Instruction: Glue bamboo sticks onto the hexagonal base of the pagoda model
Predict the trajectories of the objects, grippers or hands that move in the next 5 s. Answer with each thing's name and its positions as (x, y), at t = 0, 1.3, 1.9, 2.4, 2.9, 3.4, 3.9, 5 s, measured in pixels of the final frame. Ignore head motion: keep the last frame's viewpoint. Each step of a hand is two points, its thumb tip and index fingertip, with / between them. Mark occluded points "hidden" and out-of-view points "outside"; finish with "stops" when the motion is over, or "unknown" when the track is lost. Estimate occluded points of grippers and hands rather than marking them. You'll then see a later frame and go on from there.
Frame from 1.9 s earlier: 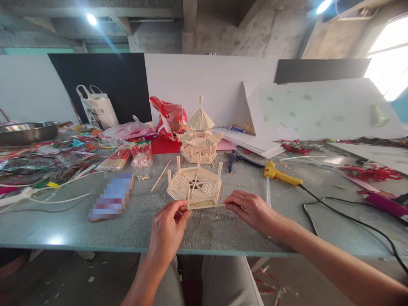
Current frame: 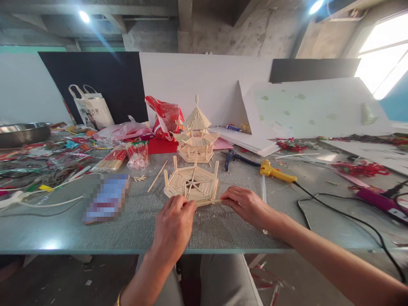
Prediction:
long thin bamboo stick: (207, 202) (205, 203) (204, 203) (205, 201) (212, 191) (240, 157) (221, 164) (230, 162)
left hand: (193, 208)/(196, 206) (184, 211)/(186, 204) (184, 211)/(186, 202) (181, 211)/(183, 205) (186, 211)/(186, 208) (166, 190)/(163, 185) (165, 187)/(167, 189) (178, 199)/(179, 198)
right hand: (225, 201)/(222, 204) (222, 200)/(220, 203) (222, 201)/(219, 203) (226, 197)/(222, 200) (232, 193)/(227, 194) (243, 176)/(242, 176) (221, 177)/(222, 175) (233, 170)/(230, 173)

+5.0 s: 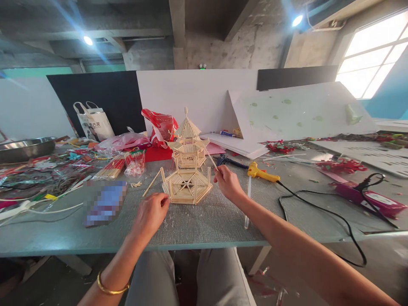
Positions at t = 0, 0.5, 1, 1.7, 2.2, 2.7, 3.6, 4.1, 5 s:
long thin bamboo stick: (214, 165) (213, 164) (212, 164) (212, 162) (213, 165) (213, 168) (212, 178) (214, 179) (215, 180)
right hand: (217, 172)/(215, 175) (216, 173)/(214, 175) (216, 174)/(213, 174) (216, 171)/(214, 174) (220, 174)/(219, 179) (220, 176)/(220, 179) (220, 182)/(219, 184) stops

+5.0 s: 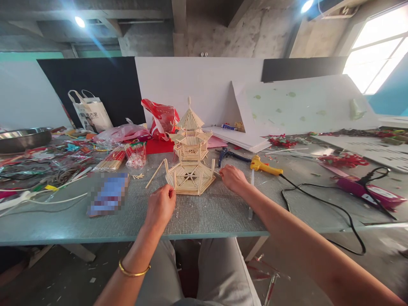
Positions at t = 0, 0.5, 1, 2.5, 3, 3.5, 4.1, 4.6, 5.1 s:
yellow hot glue gun: (263, 167) (263, 167) (263, 167) (260, 165) (259, 161) (261, 136) (225, 184) (220, 195) (221, 194)
tiny bamboo stick piece: hidden hidden hidden (141, 195) (161, 201) (169, 194) (180, 193) stops
left hand: (172, 192)/(174, 193) (169, 192)/(171, 193) (166, 189)/(170, 187) (142, 197)/(139, 194) (159, 202)/(157, 200) (167, 196)/(166, 196) (179, 194)/(178, 194) (179, 194)/(179, 196) (180, 196)/(180, 197)
right hand: (223, 175)/(221, 177) (222, 167)/(219, 167) (179, 217)/(178, 221) (265, 168)/(266, 165) (263, 166)/(265, 166) (257, 142)/(253, 148) (230, 201)/(222, 196) (224, 213)/(224, 206) (225, 215)/(226, 207)

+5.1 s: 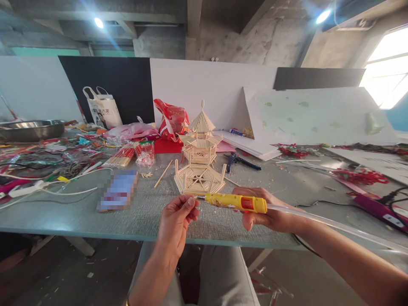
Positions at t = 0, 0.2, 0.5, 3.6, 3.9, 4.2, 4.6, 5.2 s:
yellow hot glue gun: (237, 202) (237, 203) (238, 202) (264, 173) (263, 178) stops
tiny bamboo stick piece: (194, 197) (195, 197) (195, 198) (183, 190) (183, 190) (180, 190) (183, 190) (183, 192)
left hand: (195, 200)/(194, 201) (195, 200)/(194, 202) (196, 201)/(195, 202) (182, 192)/(181, 193) (182, 192)/(179, 192) (179, 191)/(176, 192) (180, 192)/(179, 194) (181, 194)/(180, 196)
right hand: (246, 225)/(244, 216) (245, 226)/(243, 215) (246, 226)/(245, 215) (273, 177)/(265, 172) unknown

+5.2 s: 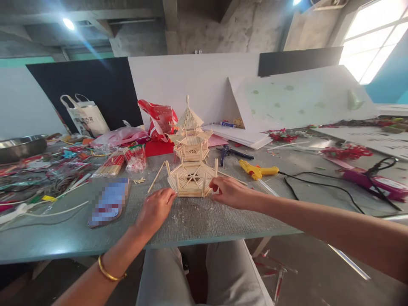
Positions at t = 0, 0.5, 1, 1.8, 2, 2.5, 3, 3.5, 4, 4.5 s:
right hand: (215, 195)/(212, 190) (213, 195)/(207, 183) (211, 195)/(206, 182) (215, 196)/(208, 183) (216, 197)/(210, 184) (220, 197)/(214, 188) (216, 202)/(208, 195) (199, 201)/(191, 188) (190, 194)/(185, 187) (184, 202)/(176, 197)

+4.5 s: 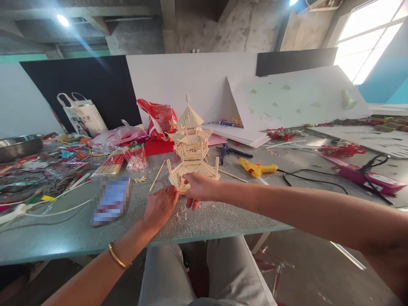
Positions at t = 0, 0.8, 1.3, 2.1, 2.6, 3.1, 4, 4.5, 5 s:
right hand: (187, 200)/(179, 195) (187, 201)/(175, 194) (185, 201)/(175, 194) (189, 201)/(175, 195) (190, 195)/(183, 185) (188, 199)/(176, 192) (188, 200)/(177, 195) (208, 183)/(196, 169) (242, 177)/(228, 156)

